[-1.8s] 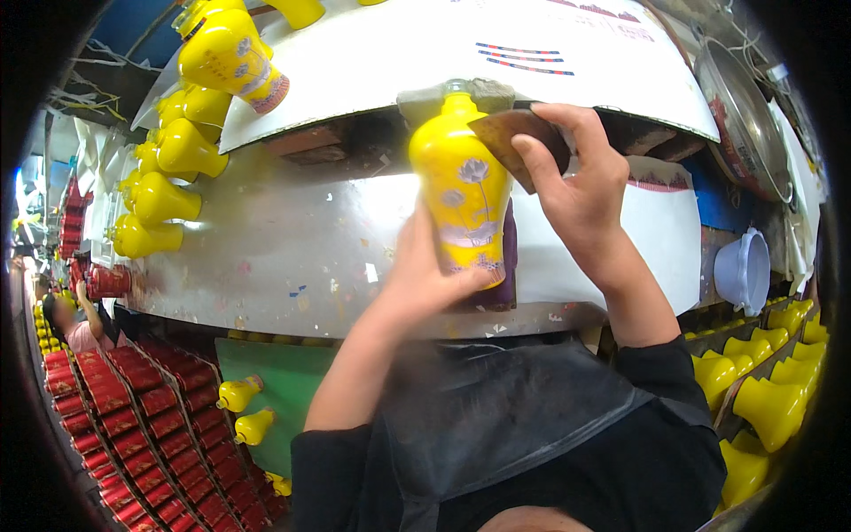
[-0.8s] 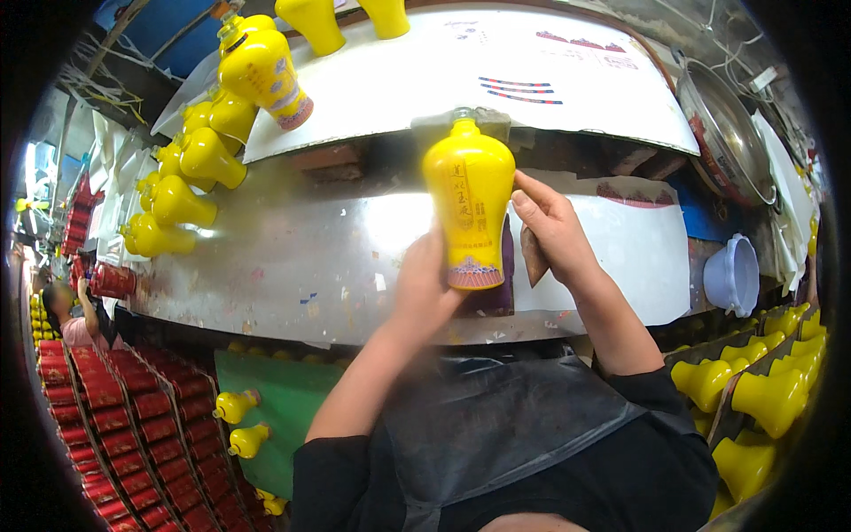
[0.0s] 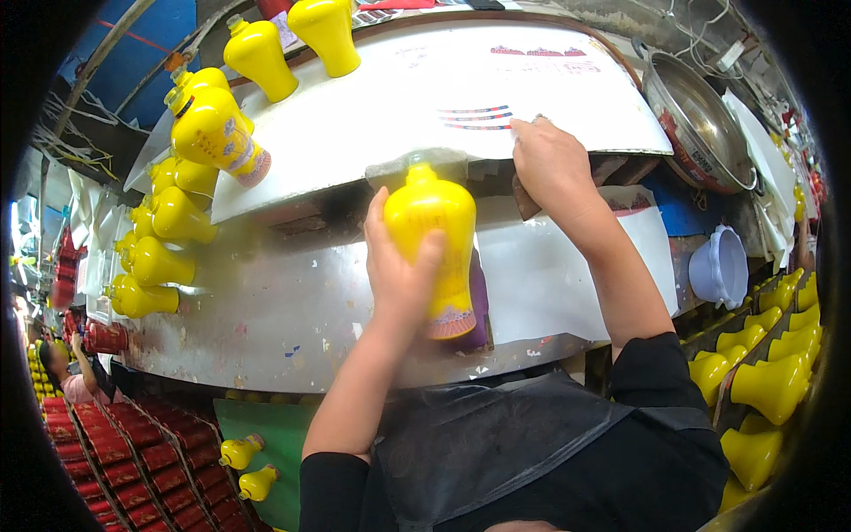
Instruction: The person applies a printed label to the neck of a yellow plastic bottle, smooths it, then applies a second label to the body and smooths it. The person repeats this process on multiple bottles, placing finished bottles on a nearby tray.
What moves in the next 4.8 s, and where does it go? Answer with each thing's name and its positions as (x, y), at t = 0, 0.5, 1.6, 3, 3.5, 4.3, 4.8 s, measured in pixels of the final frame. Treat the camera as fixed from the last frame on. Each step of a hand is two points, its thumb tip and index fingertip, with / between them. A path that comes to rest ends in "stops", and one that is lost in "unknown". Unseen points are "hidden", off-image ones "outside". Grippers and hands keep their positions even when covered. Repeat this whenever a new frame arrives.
yellow bottle with floral decals: (436, 246) hidden (432, 249) (432, 249) (440, 260) stops
brown scraper: (524, 199) (528, 197) (552, 221) (494, 240) (516, 272) stops
narrow patterned label strip: (479, 128) (477, 128) (440, 171) (424, 185) (435, 210) (436, 212) (438, 217)
right hand: (524, 143)/(519, 135) (518, 146)/(509, 141) (469, 166)/(471, 164) (452, 178)/(465, 184) (467, 207)/(480, 209) stops

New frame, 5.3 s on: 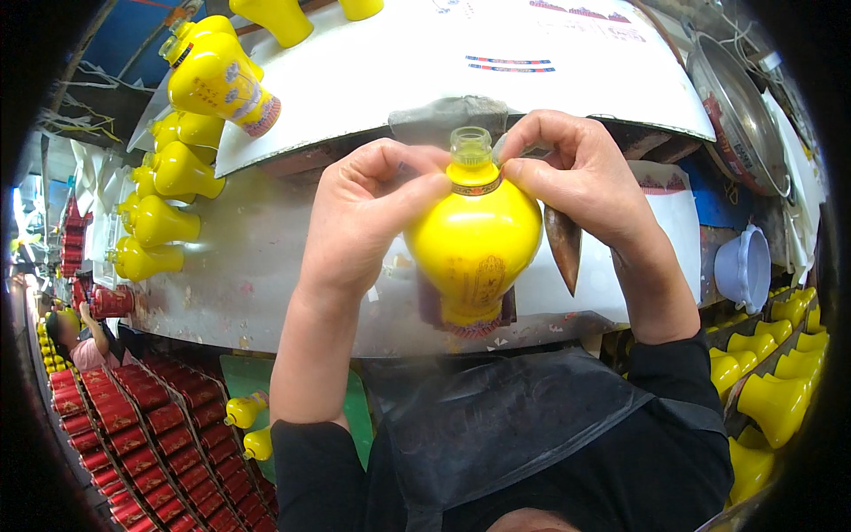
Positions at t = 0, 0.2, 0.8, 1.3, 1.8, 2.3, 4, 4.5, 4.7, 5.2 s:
yellow bottle with floral decals: (473, 235) (473, 235) (471, 242) (469, 251) (472, 253) (472, 251) (470, 277) (468, 287) (475, 286) (440, 259)
brown scraper: (562, 246) (570, 238) (566, 256) (569, 263) (571, 271) (569, 278) (563, 312) (549, 318) (557, 312) (534, 313)
narrow patterned label strip: (476, 189) (475, 190) (469, 199) (464, 211) (473, 218) (475, 224) (481, 246) (486, 245) (494, 262) (417, 224)
left hand: (440, 177)/(440, 174) (438, 180)/(438, 175) (440, 188)/(439, 182) (433, 200)/(438, 185) (446, 199)/(441, 188) (425, 168)/(424, 150) (474, 234)/(445, 179) (470, 249)/(455, 221) (466, 260)/(450, 233) (393, 237)/(376, 188)
right hand: (510, 165)/(507, 161) (515, 149)/(499, 133) (491, 195)/(481, 174) (492, 216)/(476, 181) (497, 224)/(482, 180) (500, 231)/(484, 185) (512, 231)/(510, 221) (501, 233)/(499, 220) (509, 220)/(494, 195) (465, 240)/(451, 195)

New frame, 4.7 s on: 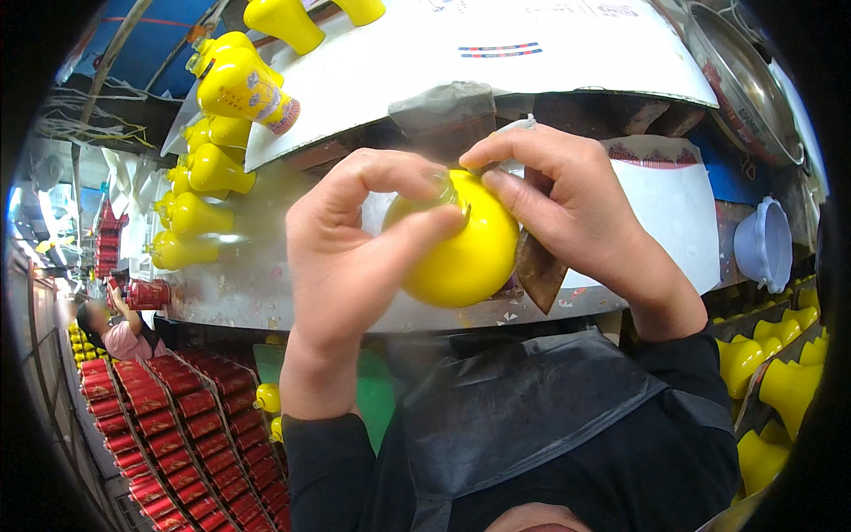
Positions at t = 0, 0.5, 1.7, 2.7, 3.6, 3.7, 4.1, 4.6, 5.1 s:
yellow bottle with floral decals: (456, 242) (421, 221) (412, 221) (403, 229) (429, 298) (430, 301) (446, 319) stops
brown scraper: (540, 269) (518, 270) (509, 275) (491, 322) (552, 313) (559, 326) (576, 323) (550, 341) (537, 365)
narrow patterned label strip: (465, 215) (406, 191) (400, 201) (398, 203) (444, 260) (444, 252) (444, 249) (444, 245) (444, 240)
left hand: (441, 215)/(423, 191) (385, 204)/(369, 163) (402, 211)/(367, 174) (383, 213)/(373, 176) (423, 252)/(412, 246) (427, 250)/(413, 248) (458, 260)/(442, 253) (443, 236)/(429, 224) (436, 215)/(423, 205)
right hand: (486, 182)/(471, 161) (448, 203)/(435, 165) (446, 211)/(431, 174) (457, 242)/(412, 214) (477, 218)/(445, 189) (486, 231)/(457, 201) (500, 237)/(471, 200) (497, 255)/(478, 216) (496, 259)/(478, 214)

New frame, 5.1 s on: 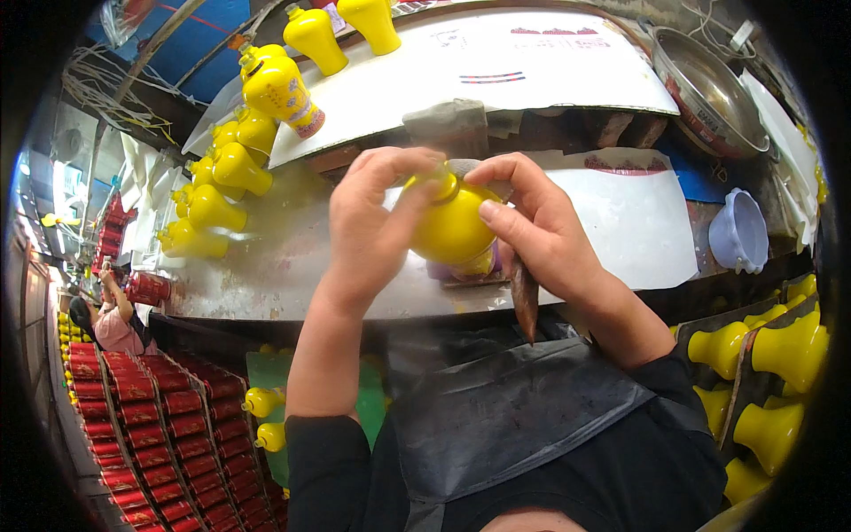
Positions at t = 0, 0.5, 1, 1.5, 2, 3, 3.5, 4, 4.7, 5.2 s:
yellow bottle with floral decals: (452, 223) (446, 217) (444, 199) (438, 219) (425, 273) (291, 404) stops
brown scraper: (524, 301) (502, 301) (499, 306) (496, 312) (492, 318) (447, 281) (451, 277) (486, 285) (512, 257) (505, 270)
narrow patterned label strip: (445, 197) (437, 188) (436, 175) (426, 189) hidden hidden hidden hidden hidden hidden
yellow bottle: (214, 209) (214, 209) (214, 209) (214, 209) (214, 209) (214, 209) (209, 210) (240, 182) (452, 184) (459, 183)
left hand: (439, 181)/(431, 171) (427, 167)/(424, 162) (421, 159)/(418, 160) (408, 165)/(409, 170) (394, 251)/(381, 253) (284, 405)/(282, 411) (223, 205)/(208, 199) (220, 174)/(213, 168) (419, 128)/(417, 110) (464, 196)/(452, 172)
right hand: (484, 205)/(471, 178) (476, 219)/(467, 195) (451, 237)/(439, 218) (457, 234)/(443, 219) (436, 250)/(427, 234) (394, 261)/(398, 257) (406, 256)/(408, 258) (432, 248)/(435, 251) (461, 203)/(483, 162) (483, 213)/(502, 153)

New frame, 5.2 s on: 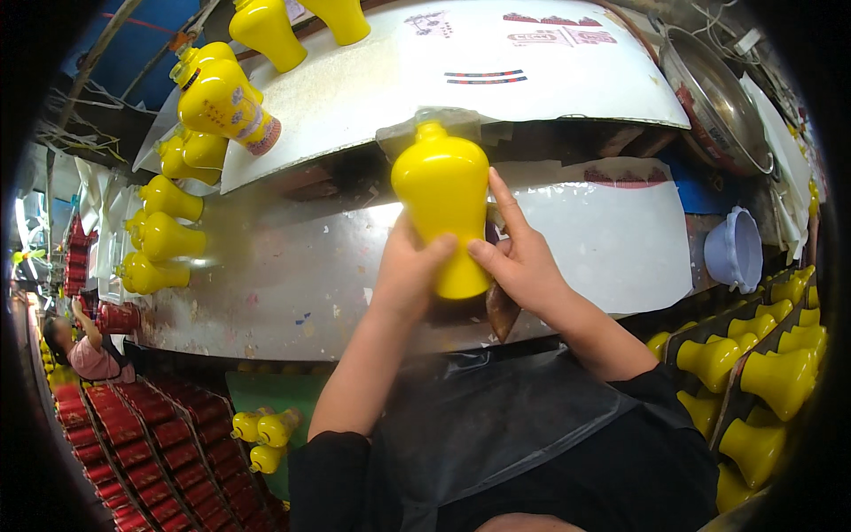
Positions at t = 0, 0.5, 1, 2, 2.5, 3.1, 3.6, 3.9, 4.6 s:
brown scraper: (501, 311) (503, 306) (540, 295) (635, 240) (623, 231) (631, 245) (631, 247) (633, 257) (634, 276)
wide purple patterned decal: (625, 178) (625, 178) (625, 178) (625, 178) (625, 178) (619, 187) (631, 190) (637, 194) (615, 241)
left hand: (455, 230)/(435, 192) (454, 237)/(408, 190) (450, 243)/(388, 192) (441, 243)/(386, 200) (440, 253)/(388, 208) (573, 254)/(578, 240) (593, 216)/(595, 233) (580, 207)/(590, 223) (572, 222)/(579, 247)
right hand: (475, 246)/(497, 172) (467, 248)/(493, 183) (532, 236)/(528, 215) (626, 198)/(631, 173) (607, 193)/(608, 181) (618, 204)/(613, 196) (617, 200)/(616, 198) (628, 214)/(620, 194) (612, 233)/(609, 226)

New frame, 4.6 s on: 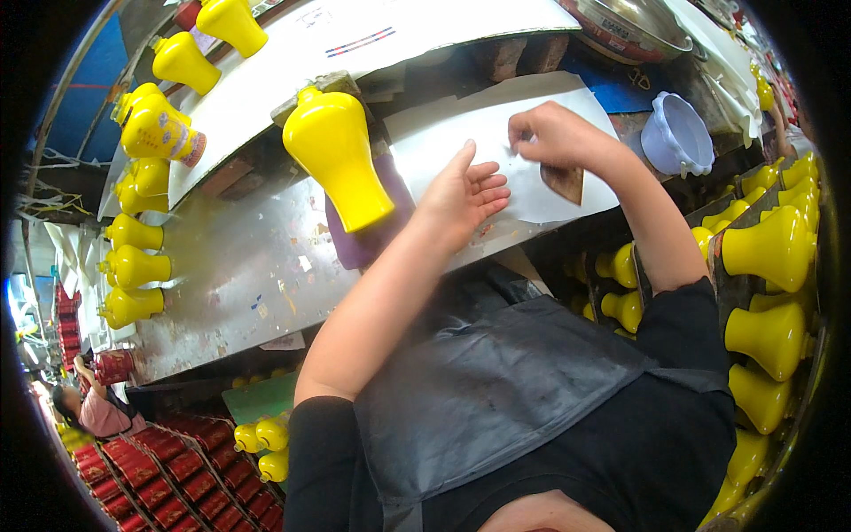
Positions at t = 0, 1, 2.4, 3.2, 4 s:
brown scraper: (564, 182) (496, 277) (464, 197) (449, 225) (426, 165)
wide purple patterned decal: (521, 146) (373, 260) (371, 213) (378, 216) (383, 220)
left hand: (473, 143)/(496, 168) (320, 233)/(324, 221) (329, 237)/(324, 235) (316, 230)/(299, 212) (346, 193)/(315, 171)
right hand: (525, 146)/(522, 142) (429, 255)/(422, 251) (397, 191)/(421, 182) (383, 183)/(388, 142) (388, 112)/(373, 102)

